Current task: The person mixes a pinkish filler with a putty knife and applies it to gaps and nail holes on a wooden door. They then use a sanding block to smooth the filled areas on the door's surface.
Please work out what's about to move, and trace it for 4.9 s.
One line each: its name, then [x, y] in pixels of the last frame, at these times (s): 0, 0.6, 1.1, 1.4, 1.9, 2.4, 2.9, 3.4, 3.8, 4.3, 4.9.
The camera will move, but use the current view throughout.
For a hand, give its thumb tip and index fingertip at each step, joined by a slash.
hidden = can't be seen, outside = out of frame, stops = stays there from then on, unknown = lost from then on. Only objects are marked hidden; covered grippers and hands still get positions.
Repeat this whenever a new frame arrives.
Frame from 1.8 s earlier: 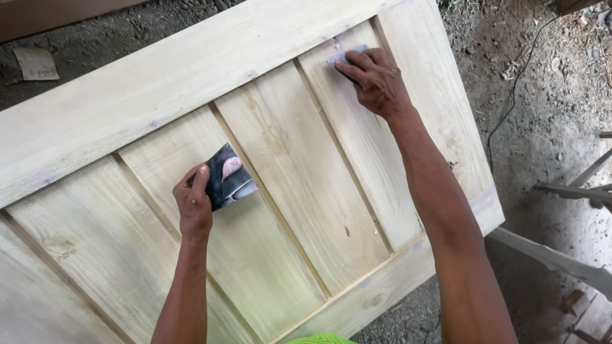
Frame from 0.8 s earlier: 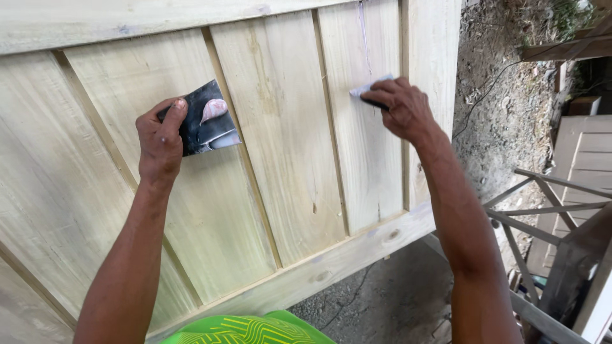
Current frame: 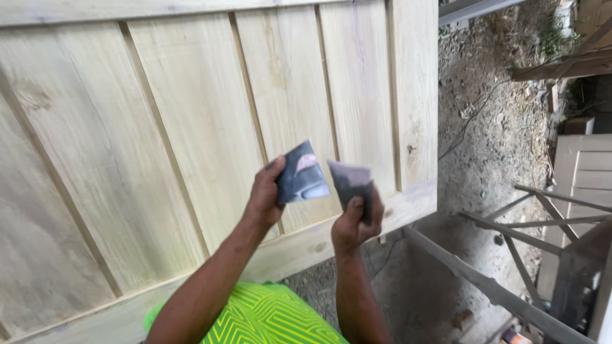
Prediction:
dark wide scraper with a blob of pink filler: [301, 175] [297, 176] [314, 160] [287, 138] [211, 188] [275, 200] [287, 207] [295, 181] [234, 168] [219, 177] [219, 173]
small gray putty knife with black grip: [352, 187] [345, 204] [350, 172] [332, 186] [327, 175] [320, 219] [312, 217] [305, 210] [326, 183] [323, 202] [307, 183]
left hand: [280, 158]/[294, 160] [285, 151]/[296, 155] [313, 144]/[316, 147] [272, 124]/[281, 128] [189, 176]/[200, 176] [265, 185]/[273, 190] [283, 194]/[287, 203] [284, 173]/[292, 176] [210, 157]/[220, 159] [196, 161]/[206, 168] [200, 160]/[206, 173]
right hand: [358, 199]/[369, 183] [345, 212]/[342, 202] [343, 188]/[335, 179] [332, 203]/[321, 194] [325, 188]/[316, 175] [320, 232]/[312, 218] [310, 233]/[302, 221] [303, 227]/[293, 212] [324, 197]/[314, 183] [323, 208]/[314, 196] [311, 198]/[304, 179]

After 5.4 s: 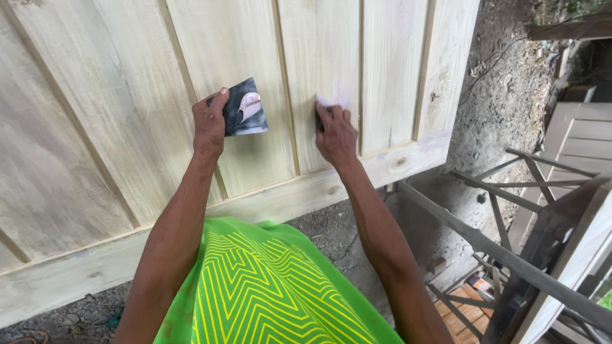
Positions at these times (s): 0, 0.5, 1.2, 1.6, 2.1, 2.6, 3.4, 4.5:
dark wide scraper with a blob of pink filler: [242, 109] [248, 106] [276, 135] [310, 180] [320, 165] [350, 213] [322, 197] [335, 190]
small gray putty knife with black grip: [326, 109] [339, 128] [380, 136] [345, 201] [358, 201] [381, 232] [464, 131] [450, 130]
left hand: [224, 89]/[234, 104] [230, 88]/[238, 102] [256, 117]/[268, 117] [296, 160]/[307, 161] [308, 144]/[314, 141] [356, 194]/[352, 186] [312, 184]/[320, 182] [322, 180]/[327, 175]
right hand: [324, 126]/[320, 103] [341, 117]/[344, 111] [391, 145]/[405, 121] [341, 216]/[348, 206] [361, 206]/[361, 190] [374, 249]/[370, 240] [469, 135]/[460, 125] [453, 133]/[446, 126]

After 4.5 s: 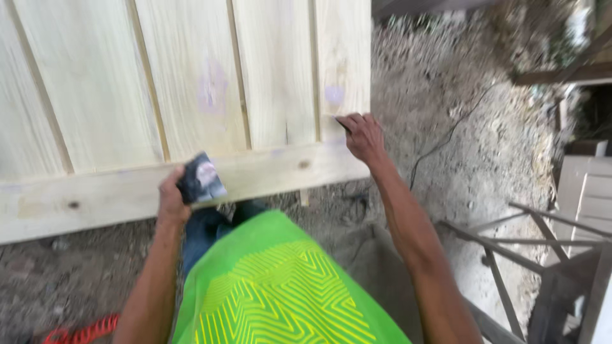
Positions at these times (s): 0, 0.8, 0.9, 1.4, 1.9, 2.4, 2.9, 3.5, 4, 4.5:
dark wide scraper with a blob of pink filler: [201, 180] [293, 157] [300, 158] [298, 135] [243, 174] [242, 175] [240, 175] [234, 187] [270, 233] [260, 288]
small gray putty knife with black grip: [344, 123] [326, 165] [326, 162] [319, 171] [347, 88] [357, 92] [345, 123] [336, 175] [294, 259] [322, 290]
left hand: [179, 162]/[190, 160] [286, 141]/[290, 142] [293, 142]/[295, 143] [281, 129]/[291, 132] [226, 161]/[235, 162] [226, 163]/[236, 167] [224, 162]/[234, 168] [216, 178]/[226, 180] [253, 227]/[260, 222] [244, 283]/[254, 269]
right hand: [348, 127]/[339, 119] [327, 183]/[313, 171] [328, 180]/[315, 167] [327, 184]/[311, 173] [351, 98]/[337, 92] [366, 89]/[349, 94] [344, 132]/[336, 127] [342, 179]/[331, 173] [290, 262]/[287, 249] [332, 300]/[318, 302]

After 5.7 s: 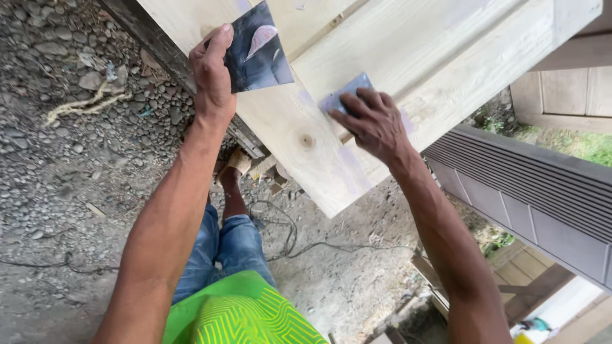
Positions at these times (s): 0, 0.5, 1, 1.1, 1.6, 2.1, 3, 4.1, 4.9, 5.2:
dark wide scraper with a blob of pink filler: [253, 52] [251, 41] [254, 42] [257, 48] [263, 50] [263, 54] [421, 196] [323, 173] [333, 168] [332, 171]
small gray putty knife with black grip: [347, 100] [352, 102] [358, 98] [358, 93] [367, 105] [346, 125] [474, 227] [479, 106] [463, 113] [490, 89]
left hand: [222, 34]/[237, 53] [224, 21]/[238, 43] [222, 22]/[236, 46] [228, 25]/[236, 53] [232, 29]/[245, 37] [231, 25]/[251, 29] [429, 180]/[432, 170] [308, 178]/[306, 158] [319, 177]/[324, 168] [316, 175]/[319, 166]
right hand: [352, 122]/[331, 110] [355, 126]/[334, 114] [359, 124]/[337, 112] [360, 121]/[340, 106] [366, 123]/[349, 109] [345, 124]/[336, 109] [464, 255]/[464, 243] [480, 123]/[464, 114] [455, 137]/[449, 127] [488, 102]/[475, 95]

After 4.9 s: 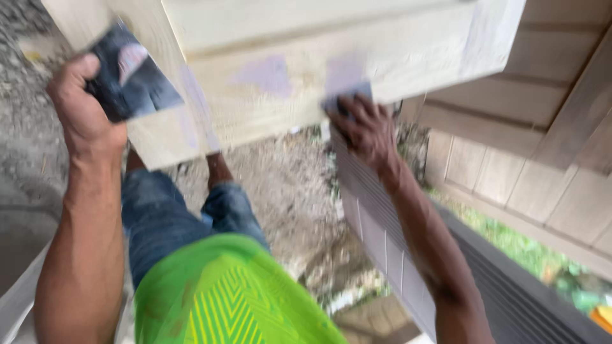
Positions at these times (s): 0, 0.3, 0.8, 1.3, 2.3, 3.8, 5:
dark wide scraper with a blob of pink filler: [129, 74] [132, 82] [133, 84] [200, 142] [110, 97] [115, 63] [125, 62]
small gray putty knife with black grip: [346, 100] [382, 87] [379, 88] [289, 164] [248, 151] [349, 80] [383, 75]
left hand: [91, 71]/[106, 62] [93, 72]/[106, 61] [92, 75]/[103, 65] [175, 127]/[190, 115] [43, 92]/[76, 88] [60, 48]/[83, 63] [72, 48]/[90, 65]
right hand: [333, 130]/[326, 108] [378, 105]/[365, 87] [383, 95]/[376, 82] [292, 181]/[278, 167] [244, 163]/[226, 149] [353, 84]/[341, 71] [386, 88]/[374, 70]

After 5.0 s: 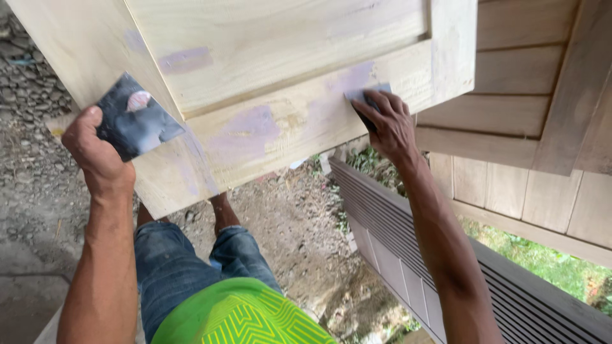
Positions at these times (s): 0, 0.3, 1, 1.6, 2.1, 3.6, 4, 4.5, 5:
dark wide scraper with a blob of pink filler: [135, 118] [137, 116] [223, 189] [66, 287] outside hidden hidden hidden hidden
small gray putty knife with black grip: [367, 101] [380, 69] [292, 190] [282, 231] [3, 138] hidden hidden outside outside
left hand: [91, 113]/[106, 125] [93, 110]/[106, 126] [193, 183]/[208, 167] outside/[9, 251] unknown
right hand: [372, 112]/[357, 98] [386, 68]/[381, 56] [300, 202]/[296, 176] [298, 241]/[295, 209] [7, 124]/[7, 94] unknown

